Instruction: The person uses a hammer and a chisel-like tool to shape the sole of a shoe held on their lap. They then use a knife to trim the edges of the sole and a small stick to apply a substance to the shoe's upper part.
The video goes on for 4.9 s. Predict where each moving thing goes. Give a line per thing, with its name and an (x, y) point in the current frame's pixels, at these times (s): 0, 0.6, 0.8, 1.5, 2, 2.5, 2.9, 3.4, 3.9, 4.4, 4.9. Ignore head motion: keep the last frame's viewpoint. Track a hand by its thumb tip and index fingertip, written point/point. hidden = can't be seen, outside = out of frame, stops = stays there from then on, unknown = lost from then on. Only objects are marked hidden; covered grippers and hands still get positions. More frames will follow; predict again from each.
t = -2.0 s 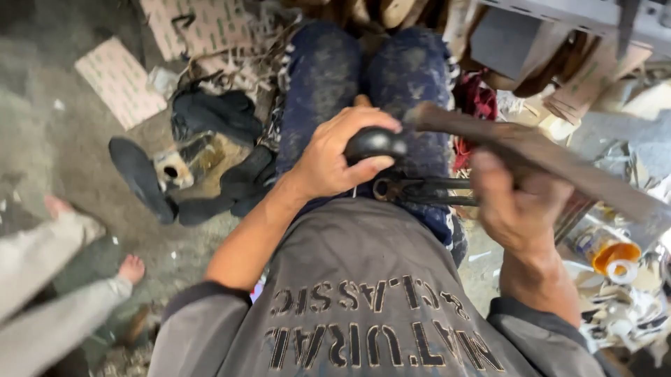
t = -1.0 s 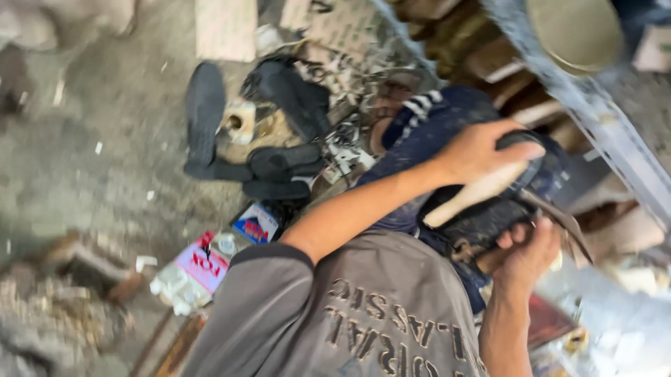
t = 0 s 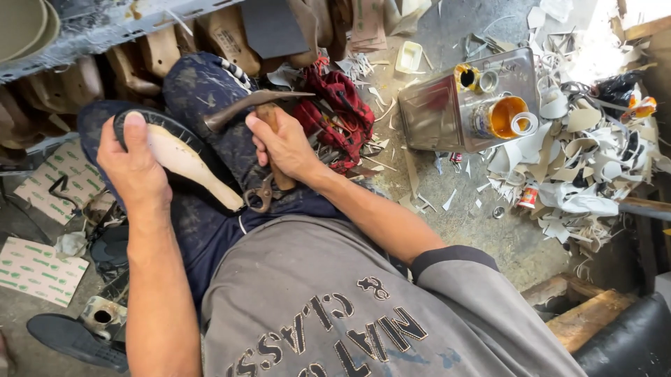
black shoe on a wooden last: (180, 159) (179, 175) (188, 183) (162, 192) (166, 180) (176, 172) (176, 167) (183, 161) (182, 159) (184, 164) (158, 181)
cobbler's hammer with wooden handle: (264, 115) (259, 124) (262, 122) (222, 131) (187, 109) (191, 90) (195, 67) (190, 97) (183, 104) (184, 75) (216, 93)
left hand: (132, 115)/(141, 121) (125, 143)/(129, 143) (149, 156)/(144, 147) (176, 189)/(180, 164) (181, 168)/(175, 147) (185, 163)/(183, 142) (191, 161)/(181, 142) (196, 157)/(184, 137) (194, 150)/(190, 129) (200, 155)/(185, 135) (169, 179)/(165, 159)
right hand: (248, 117)/(258, 128) (245, 128)/(246, 131) (249, 125)/(248, 121) (211, 172)/(221, 158) (181, 153)/(193, 137) (186, 129)/(208, 127) (195, 110)/(210, 104) (184, 135)/(188, 109) (179, 140)/(192, 118) (190, 112)/(231, 101) (205, 124)/(228, 131)

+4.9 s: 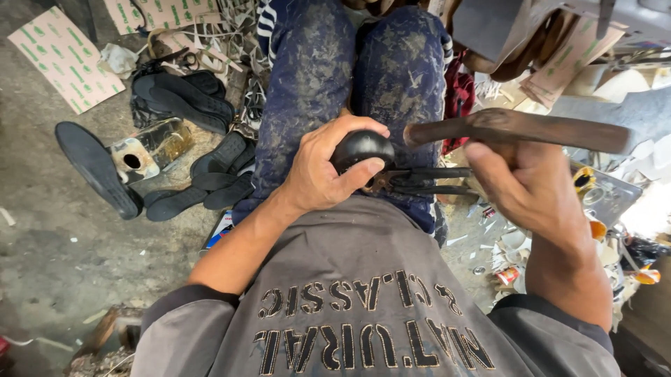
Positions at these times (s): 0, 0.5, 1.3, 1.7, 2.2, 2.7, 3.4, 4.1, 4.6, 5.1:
black shoe on a wooden last: (362, 151) (347, 158) (332, 155) (321, 153) (328, 157) (327, 155) (313, 152) (374, 139) (387, 137) (370, 137)
cobbler's hammer with wooden handle: (503, 129) (477, 154) (460, 164) (431, 169) (437, 147) (410, 138) (413, 162) (561, 148) (526, 169) (477, 181)
left hand: (379, 160)/(380, 133) (374, 170)/(375, 139) (358, 167)/(361, 137) (337, 163)/(343, 134) (335, 167)/(339, 140) (334, 163)/(341, 137) (334, 166)/(339, 134) (437, 159)/(426, 115) (462, 163)/(441, 129) (452, 162)/(432, 124)
right hand: (470, 150)/(466, 158) (436, 176)/(427, 147) (412, 174)/(412, 148) (410, 176)/(422, 170) (404, 163)/(406, 140) (379, 145)/(391, 127) (383, 165)/(405, 183) (525, 145)/(510, 181) (485, 174)/(508, 174) (466, 176)/(498, 177)

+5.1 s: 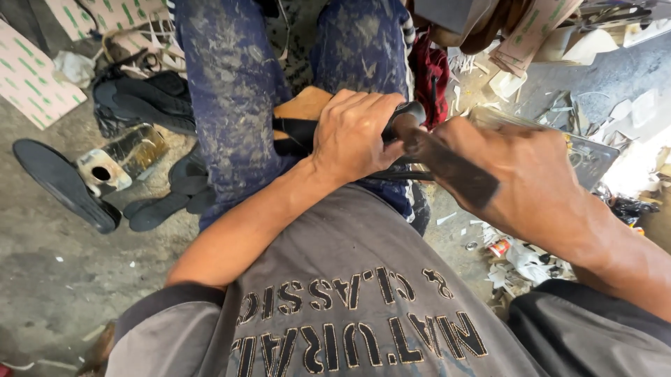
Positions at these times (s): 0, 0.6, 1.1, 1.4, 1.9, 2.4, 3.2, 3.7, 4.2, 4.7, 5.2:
black shoe on a wooden last: (335, 124) (339, 120) (332, 95) (330, 92) (330, 98) (334, 88) stops
cobbler's hammer with wooden handle: (440, 159) (502, 69) outside outside stops
left hand: (419, 141)/(398, 105) (426, 134)/(401, 110) (334, 19)/(307, 59) (326, 26)/(327, 47) (329, 43)/(328, 36) (347, 29)/(343, 13) (339, 31)/(347, 17) (339, 31)/(348, 15) (338, 29)/(347, 13) (340, 31)/(349, 10) (292, 3)/(346, 2)
right hand: (433, 155)/(465, 153) (479, 100)/(503, 128) outside outside (349, 141)/(359, 110) (364, 116)/(375, 84) (364, 108)/(372, 82) stops

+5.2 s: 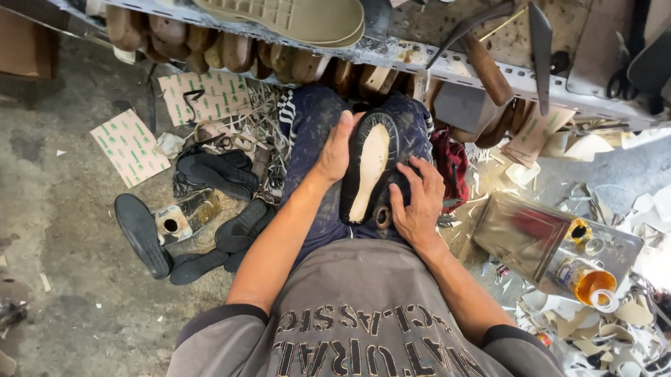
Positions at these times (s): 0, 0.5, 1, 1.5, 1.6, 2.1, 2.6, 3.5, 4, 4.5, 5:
flat steel knife: (541, 54) (541, 54) (551, 45) (561, 36) (577, 53) (541, 137) (528, 139) (538, 155) (479, 171) (516, 200) (484, 236)
thin metal sharpening file: hidden hidden hidden hidden hidden hidden hidden hidden (452, 185) (413, 189) (403, 206)
left hand: (346, 112)/(382, 112) (365, 128)/(376, 123) (380, 136)/(370, 92) (330, 90)/(332, 75) (367, 57)/(371, 40) outside outside outside (437, 196)/(440, 191) (382, 214)/(392, 210) (378, 224)/(375, 228)
right hand: (391, 184)/(399, 165) (396, 193)/(404, 172) (542, 76)/(550, 64) (570, 50)/(562, 53) (581, 68)/(566, 65) (535, 143)/(520, 142) (520, 149)/(507, 144) (518, 158)/(510, 155) (433, 187)/(439, 179) (490, 201)/(483, 183) (459, 228)/(462, 221)

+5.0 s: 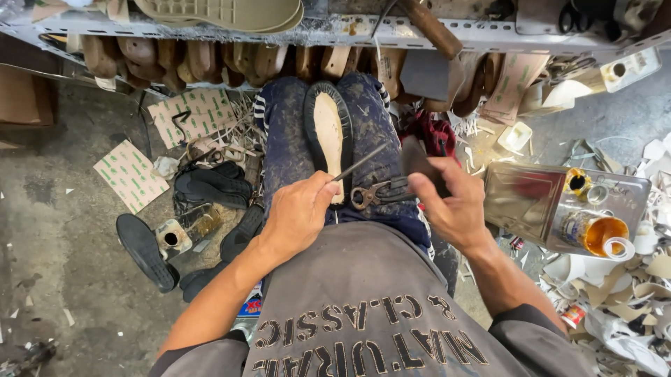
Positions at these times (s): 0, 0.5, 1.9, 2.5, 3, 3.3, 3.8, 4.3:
black shoe on a wooden last: (329, 139) (329, 139) (329, 139) (329, 139) (340, 149) (338, 154) (337, 155) (343, 153)
flat steel knife: (421, 170) (395, 179) (393, 185) (444, 143) (415, 131) (379, 148) (358, 136) (360, 132)
thin metal sharpening file: (356, 165) (380, 193) (380, 185) outside hidden hidden hidden hidden
left hand: (333, 185)/(334, 193) (333, 217)/(332, 216) (335, 210)/(331, 218) outside (348, 129)/(332, 94) (343, 132)/(332, 94) (323, 106)/(330, 115) (330, 108)/(335, 113)
right hand: (413, 177)/(416, 170) (398, 202)/(398, 213) (400, 206)/(403, 223) (440, 150)/(435, 163) (415, 135)/(410, 124) (382, 152)/(375, 155) (362, 140)/(358, 147) (363, 135)/(362, 145)

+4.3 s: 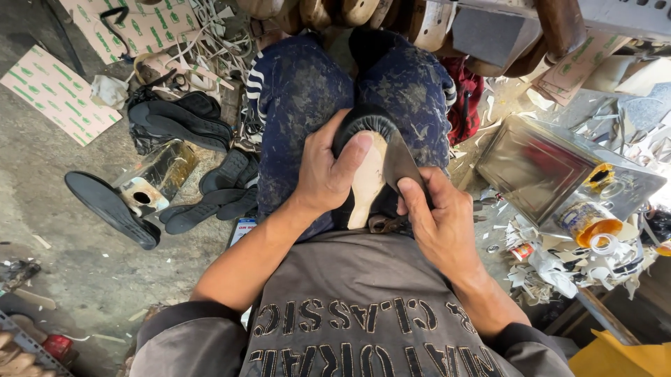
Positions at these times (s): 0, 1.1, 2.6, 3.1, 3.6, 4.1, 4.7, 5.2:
black shoe on a wooden last: (367, 168) (364, 180) (370, 183) (367, 191) (367, 189) (342, 296) (354, 181) (355, 170)
flat steel knife: (402, 170) (414, 156) (412, 132) (390, 128) (484, 112) (523, 155) (394, 168) (386, 157)
left hand: (367, 137)/(370, 131) (377, 141)/(379, 131) (332, 147)/(384, 118) (319, 145)/(397, 131) (323, 139)/(390, 136) (174, 365)/(279, 278) (378, 234)/(363, 187) (374, 225)/(362, 180)
right hand: (407, 178)/(401, 187) (417, 174)/(427, 175) (425, 149)/(436, 136) (403, 134)/(424, 114) (485, 126)/(486, 128) (527, 162)/(520, 150) (399, 180)/(393, 180) (391, 171)/(385, 174)

